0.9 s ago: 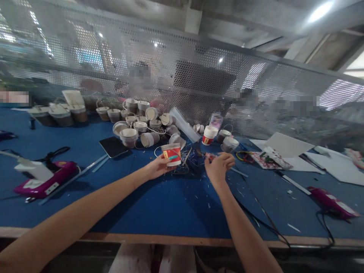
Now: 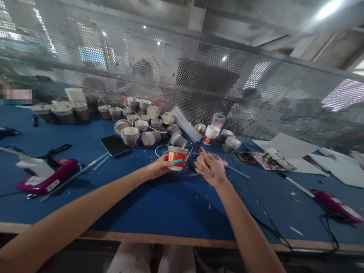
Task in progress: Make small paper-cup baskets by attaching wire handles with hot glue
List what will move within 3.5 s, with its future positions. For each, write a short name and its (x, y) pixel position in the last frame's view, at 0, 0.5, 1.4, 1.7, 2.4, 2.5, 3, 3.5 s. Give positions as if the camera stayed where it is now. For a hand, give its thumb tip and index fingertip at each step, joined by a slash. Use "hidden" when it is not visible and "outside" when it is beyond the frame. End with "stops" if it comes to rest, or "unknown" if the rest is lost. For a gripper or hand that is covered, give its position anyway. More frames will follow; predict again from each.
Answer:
right hand: (204, 153)/(204, 163) (201, 153)/(202, 163) (194, 155)/(194, 165) (192, 155)/(193, 165) (196, 151)/(192, 163) (196, 152)/(192, 162) (199, 156)/(202, 154) (200, 155)/(203, 153)

